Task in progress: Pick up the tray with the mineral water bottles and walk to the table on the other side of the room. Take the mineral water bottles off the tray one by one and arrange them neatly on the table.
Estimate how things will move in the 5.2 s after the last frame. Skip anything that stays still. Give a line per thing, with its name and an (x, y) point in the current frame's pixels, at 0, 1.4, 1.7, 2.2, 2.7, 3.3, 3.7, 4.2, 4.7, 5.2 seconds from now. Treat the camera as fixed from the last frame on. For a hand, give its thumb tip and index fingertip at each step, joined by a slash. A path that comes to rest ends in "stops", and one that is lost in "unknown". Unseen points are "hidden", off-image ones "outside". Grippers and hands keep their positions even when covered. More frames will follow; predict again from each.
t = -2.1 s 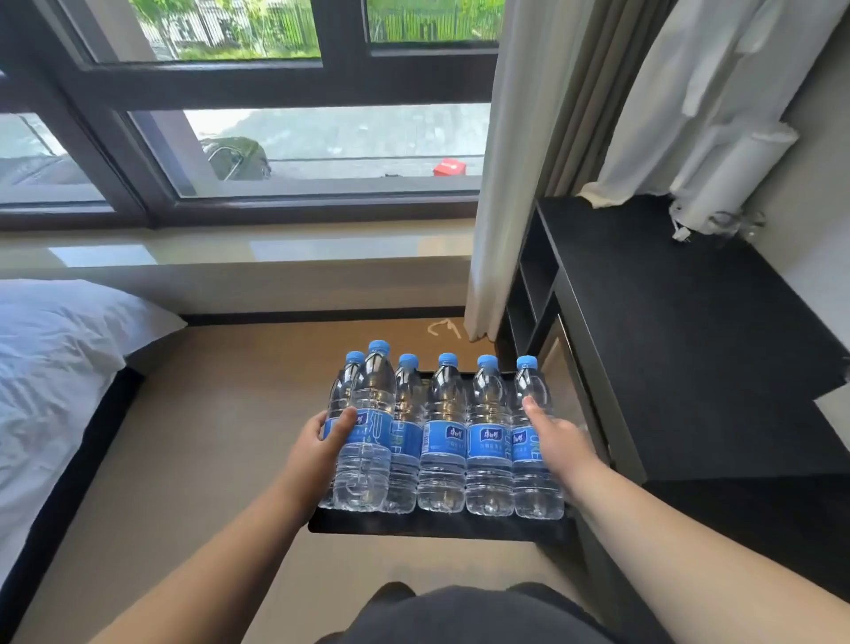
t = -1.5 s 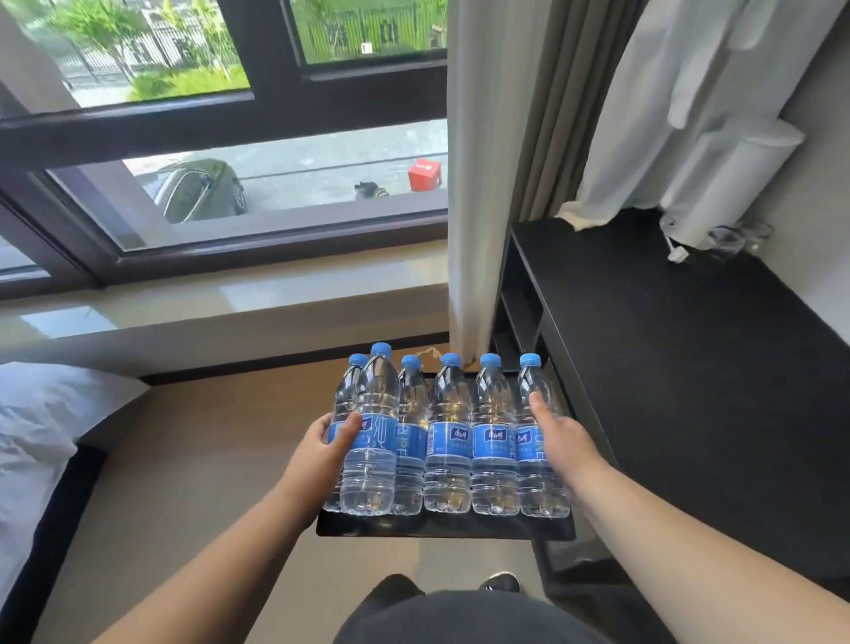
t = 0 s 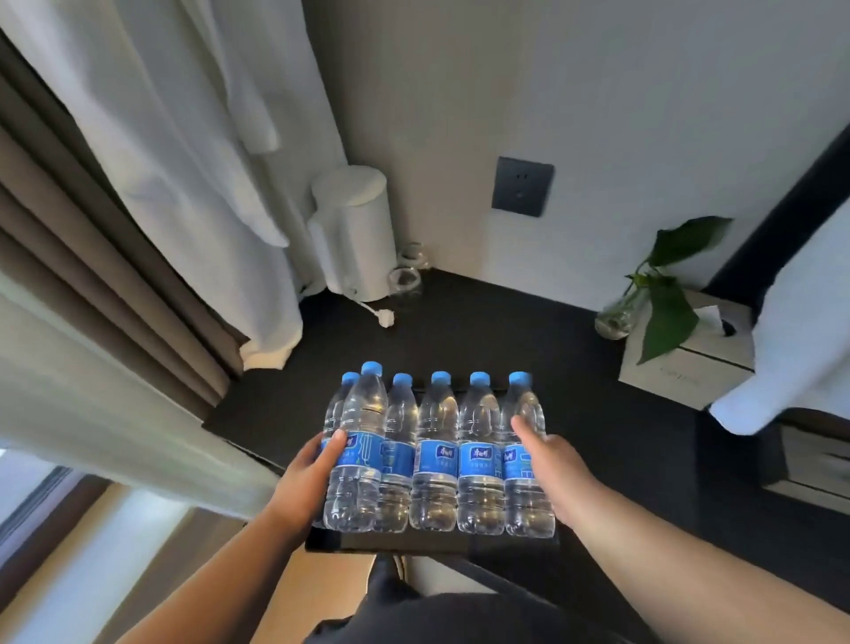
black tray: (433, 475) (446, 468) (446, 470) (449, 464) stops
blue-capped water bottle: (333, 445) (360, 400) (359, 404) (358, 402) (358, 409) (363, 412) (362, 410) (339, 381) (370, 302) (418, 241)
blue-capped water bottle: (357, 451) (388, 420) (386, 423) (384, 420) (389, 424) (391, 428) (394, 432) (385, 422) (423, 339) (466, 274)
blue-capped water bottle: (396, 455) (413, 430) (414, 434) (410, 426) stops
blue-capped water bottle: (436, 455) (451, 448) stops
blue-capped water bottle: (479, 457) (489, 466) stops
blue-capped water bottle: (525, 458) (527, 481) stops
left hand: (346, 436)/(349, 436) (378, 390)/(383, 418) (378, 398)/(378, 423) (376, 394)/(380, 410) (386, 373)/(376, 392) (413, 360)/(398, 370) (413, 358)/(395, 368) (393, 335)/(379, 342) (421, 274)/(407, 278) (456, 228)/(447, 228)
right hand: (510, 413)/(517, 445) (516, 455)/(526, 472) (518, 461)/(538, 480) (520, 462)/(544, 479) (477, 413)/(508, 404) (423, 351)/(423, 376) (405, 352)/(422, 375) (404, 338)/(427, 363) (440, 267)/(463, 290) (472, 226)/(489, 238)

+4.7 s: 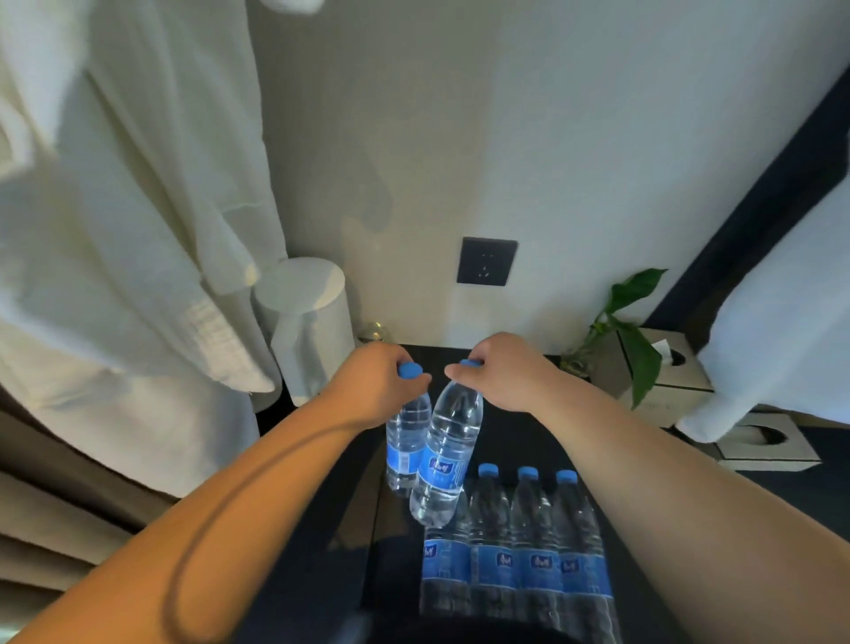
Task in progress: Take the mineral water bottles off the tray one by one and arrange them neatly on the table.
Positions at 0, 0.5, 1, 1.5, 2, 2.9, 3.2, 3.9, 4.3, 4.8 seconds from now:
blue-capped water bottle: (406, 438) (425, 358) (422, 348) (422, 331) stops
blue-capped water bottle: (446, 449) (460, 360) (454, 348) stops
blue-capped water bottle: (446, 558) (446, 558) (446, 558) (446, 558) (436, 548) (438, 530) (439, 516) (422, 438) (414, 383) (417, 373)
blue-capped water bottle: (493, 558) (493, 558) (493, 558) (493, 558) (489, 559) (492, 538) (492, 526) (498, 437) (496, 376) (491, 357)
left hand: (426, 376)/(409, 383) (440, 314)/(429, 316) (434, 307)/(419, 305) (427, 356)/(416, 357) (452, 456)/(431, 461) (463, 440)/(445, 447) (458, 430)/(445, 428) (437, 377)/(423, 373) (428, 345)/(422, 337) (424, 341)/(421, 331)
right hand: (446, 365)/(476, 385) (457, 311)/(476, 320) (453, 317)/(468, 311) (466, 378)/(480, 373) (477, 459)/(494, 455) (470, 445)/(495, 460) (477, 442)/(495, 451) (492, 372)/(506, 369) (498, 335)/(504, 331) (497, 325)/(500, 316)

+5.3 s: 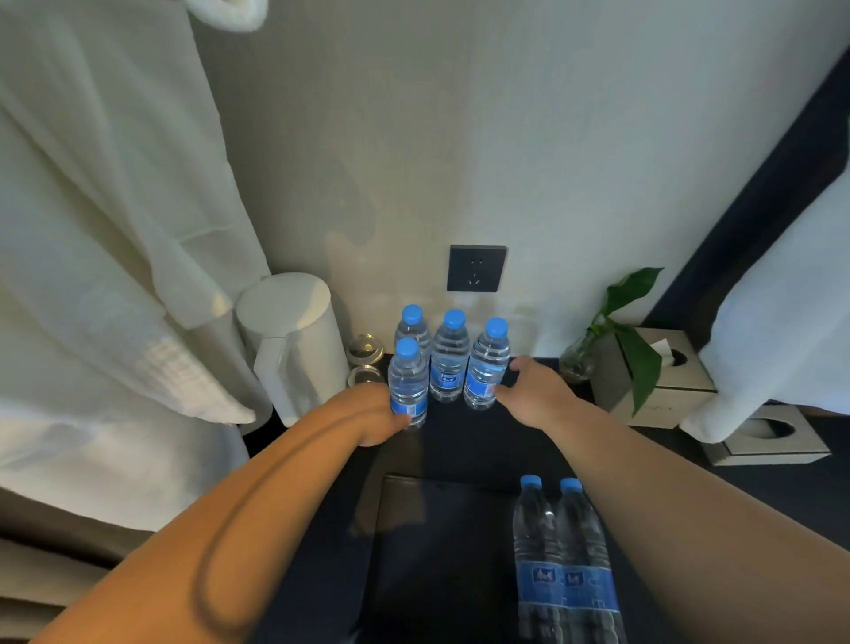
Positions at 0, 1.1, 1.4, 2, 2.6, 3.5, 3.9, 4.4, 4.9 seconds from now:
blue-capped water bottle: (449, 359) (449, 359) (449, 359) (449, 359) (449, 359) (449, 359) (449, 347) stops
blue-capped water bottle: (538, 568) (538, 578) (539, 579) (522, 550) (458, 421) (450, 402) stops
blue-capped water bottle: (586, 572) (591, 581) (589, 582) (572, 536) (500, 413) (492, 402) stops
left hand: (411, 411)/(401, 409) (543, 480)/(517, 485) (541, 480)/(526, 489) (515, 457)/(499, 466) (471, 379)/(455, 373) (469, 350)/(451, 345) (430, 313)/(424, 290) (418, 309)/(412, 308) (421, 305)/(413, 307)
right hand: (496, 386)/(509, 371) (553, 483)/(579, 498) (557, 485)/(578, 503) (534, 449)/(556, 455) (491, 377)/(493, 370) (482, 336)/(495, 335) (442, 325)/(452, 308) (453, 308)/(451, 300) (461, 307)/(454, 301)

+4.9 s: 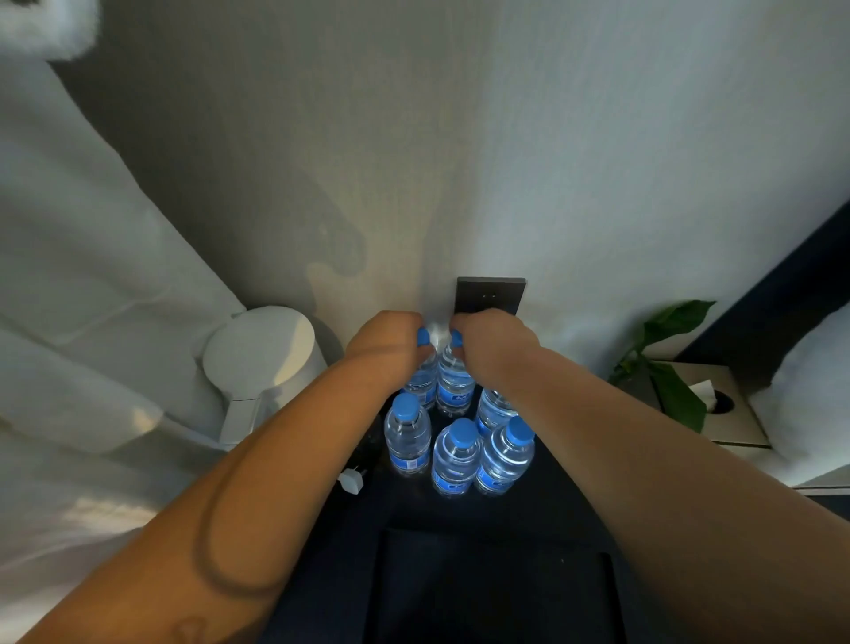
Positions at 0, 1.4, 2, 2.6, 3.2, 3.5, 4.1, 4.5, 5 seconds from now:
right hand: (469, 346)/(461, 338) (469, 346)/(464, 336) (472, 352)/(462, 332) (474, 349)/(462, 327) (474, 349)/(460, 323) (472, 349)/(464, 320) (456, 339)/(465, 320) (449, 337)/(467, 330) (450, 339)/(471, 339)

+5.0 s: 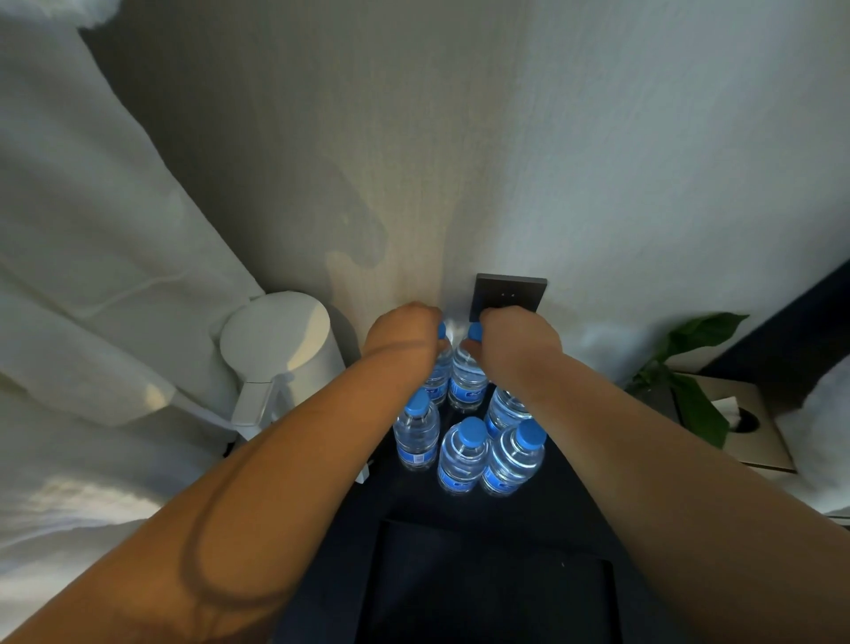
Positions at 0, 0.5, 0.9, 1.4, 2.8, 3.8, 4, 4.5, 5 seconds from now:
blue-capped water bottle: (505, 410) (505, 410) (505, 410) (511, 403) (514, 382) stops
left hand: (436, 336)/(427, 329) (439, 336)/(430, 328) (441, 335)/(430, 332) (471, 351)/(475, 317) (463, 369)/(476, 327) (459, 364)/(477, 326) stops
right hand: (465, 336)/(487, 337) (462, 334)/(488, 336) (461, 336)/(488, 335) (507, 387)/(531, 372) (516, 344)/(528, 332) (538, 351)/(531, 333) (521, 338)/(532, 333) (530, 345)/(531, 333) (515, 342)/(530, 331)

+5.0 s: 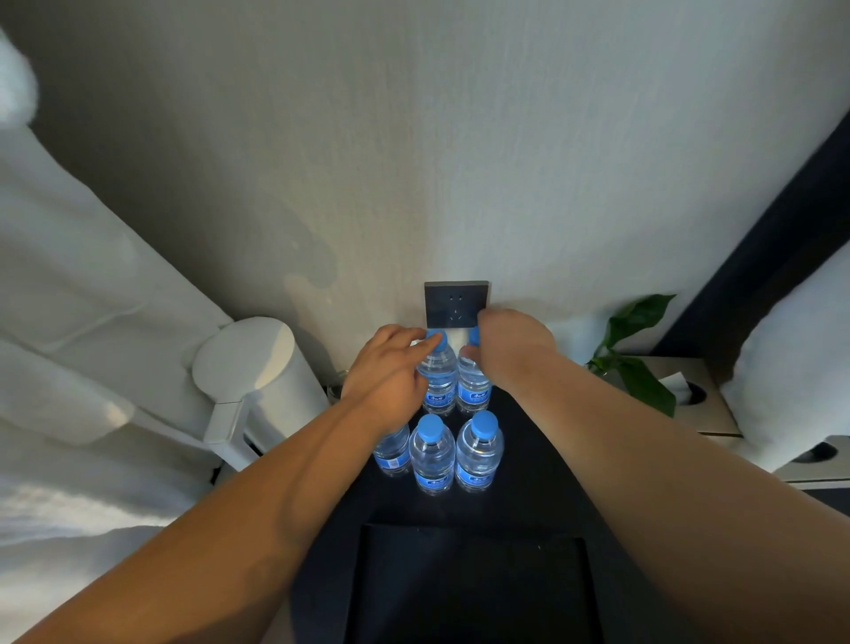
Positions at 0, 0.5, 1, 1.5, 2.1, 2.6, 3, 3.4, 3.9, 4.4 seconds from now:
left hand: (416, 368)/(431, 331) (416, 366)/(431, 330) (417, 367)/(431, 329) (418, 361)/(431, 329) (391, 390)/(385, 399) (386, 418)/(383, 410) (386, 415)/(381, 402) (383, 418)/(386, 400) (395, 418)/(376, 408) (382, 420)/(388, 395)
right hand: (469, 341)/(484, 330) (470, 341)/(482, 332) (471, 342)/(483, 333) (454, 341)/(476, 320) (436, 346)/(447, 345) (407, 433)/(438, 426) (419, 422)/(443, 415) (415, 425)/(435, 407) (422, 419)/(440, 403) (421, 413)/(436, 392)

